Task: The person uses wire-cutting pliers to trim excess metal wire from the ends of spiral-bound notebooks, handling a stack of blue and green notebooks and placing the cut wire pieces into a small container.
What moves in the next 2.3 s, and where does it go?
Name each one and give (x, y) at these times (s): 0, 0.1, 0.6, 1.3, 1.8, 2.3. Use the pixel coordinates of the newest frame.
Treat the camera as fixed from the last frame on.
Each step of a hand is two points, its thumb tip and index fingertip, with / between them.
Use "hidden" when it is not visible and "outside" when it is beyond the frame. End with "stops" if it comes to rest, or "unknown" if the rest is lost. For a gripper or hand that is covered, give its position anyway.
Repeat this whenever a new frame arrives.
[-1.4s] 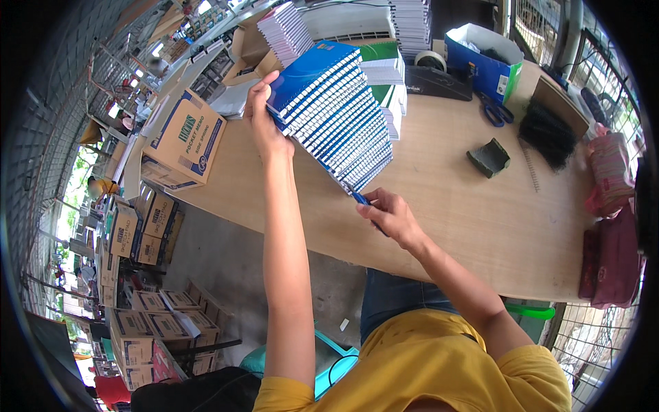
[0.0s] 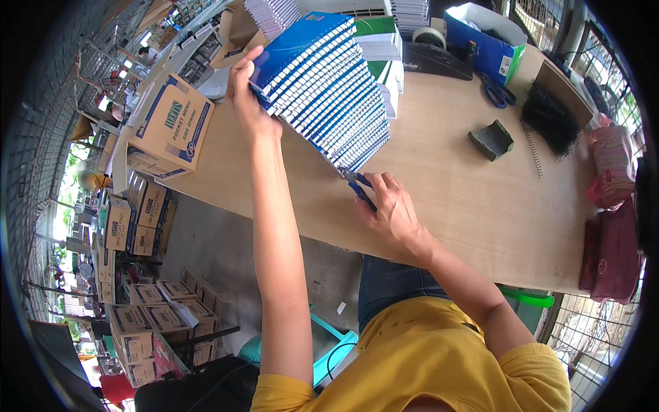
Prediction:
right hand: (359, 200)/(368, 179) (360, 197)/(367, 187) (362, 197)/(373, 178) (364, 201)/(372, 180) (364, 191)/(370, 193) (364, 198)/(372, 181)

